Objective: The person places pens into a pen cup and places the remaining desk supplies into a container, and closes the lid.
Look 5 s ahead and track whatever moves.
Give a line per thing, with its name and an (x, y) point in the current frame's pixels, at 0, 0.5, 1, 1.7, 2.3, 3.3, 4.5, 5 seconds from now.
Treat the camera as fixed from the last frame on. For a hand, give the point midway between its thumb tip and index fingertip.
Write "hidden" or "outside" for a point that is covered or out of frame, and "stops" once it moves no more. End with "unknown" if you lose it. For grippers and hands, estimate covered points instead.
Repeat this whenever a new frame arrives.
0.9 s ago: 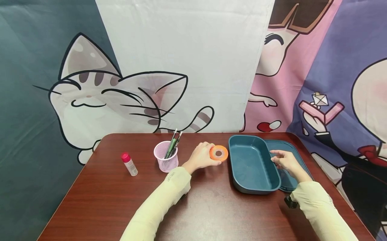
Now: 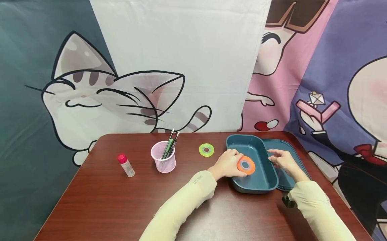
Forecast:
orange tape roll: (246, 165) (250, 173) (250, 175) (250, 180) stops
green tape roll: (206, 150) (206, 150) (206, 150) (206, 150) (206, 150) (206, 150) (210, 142) (221, 139)
left hand: (245, 167) (250, 175) (250, 177) (250, 172) (230, 147) (205, 151) (209, 142) (221, 140)

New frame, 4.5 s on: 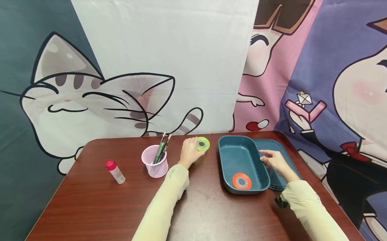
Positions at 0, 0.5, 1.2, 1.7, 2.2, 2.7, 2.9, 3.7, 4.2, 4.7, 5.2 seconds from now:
green tape roll: (202, 144) (214, 140) (232, 155) (232, 160) (233, 164) (231, 165) stops
left hand: (201, 144) (214, 142) (231, 155) (233, 160) (233, 163) (233, 158) (232, 154) (185, 148) (126, 148) (109, 159) (108, 163)

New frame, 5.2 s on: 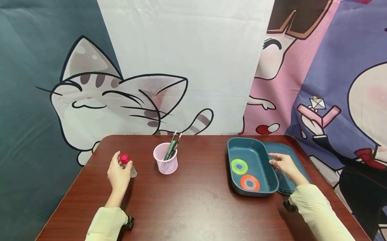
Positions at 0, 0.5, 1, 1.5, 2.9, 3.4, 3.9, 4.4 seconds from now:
clear glue bottle with red cap: (128, 165) (131, 150) (151, 137) (183, 136) (247, 159) (254, 169) (259, 174) (261, 175)
left hand: (123, 157) (125, 144) (145, 130) (178, 125) (244, 147) (251, 156) (258, 163) (259, 164)

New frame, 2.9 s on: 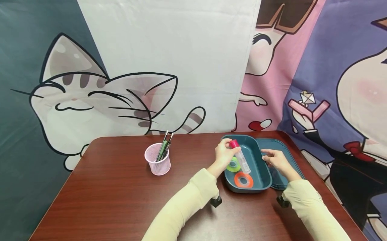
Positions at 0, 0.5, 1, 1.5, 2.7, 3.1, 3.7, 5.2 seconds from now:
clear glue bottle with red cap: (240, 157) (247, 167) (252, 172) (254, 172) stops
left hand: (236, 145) (244, 154) (251, 160) (252, 162) (249, 156) (237, 149) (221, 152) (223, 153)
right hand: (263, 155) (263, 154) (263, 154) (263, 155) (277, 154) (290, 160) (301, 170) (310, 170)

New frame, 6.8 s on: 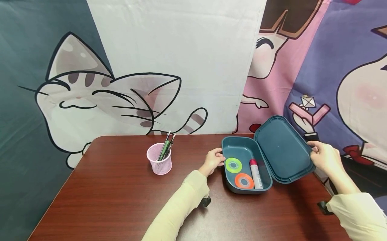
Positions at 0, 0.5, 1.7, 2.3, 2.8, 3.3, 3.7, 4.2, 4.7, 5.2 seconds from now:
teal container lid: (283, 149) (279, 149) (262, 152) (253, 153) (252, 155) (250, 158) (250, 159) (249, 160) stops
left hand: (224, 154) (224, 154) (224, 154) (224, 155) (224, 154) (224, 154) (223, 147) (219, 150) (222, 153) (222, 155)
right hand: (314, 147) (302, 148) (263, 151) (246, 157) (237, 161) (231, 164) (230, 166) (227, 168) (225, 171) (225, 173)

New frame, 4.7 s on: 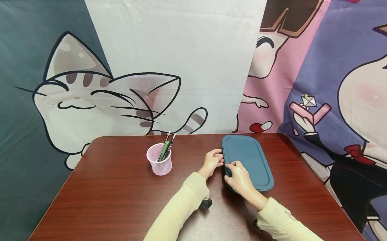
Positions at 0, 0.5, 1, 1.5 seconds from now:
right hand: (226, 171) (226, 173) (239, 164) (253, 160)

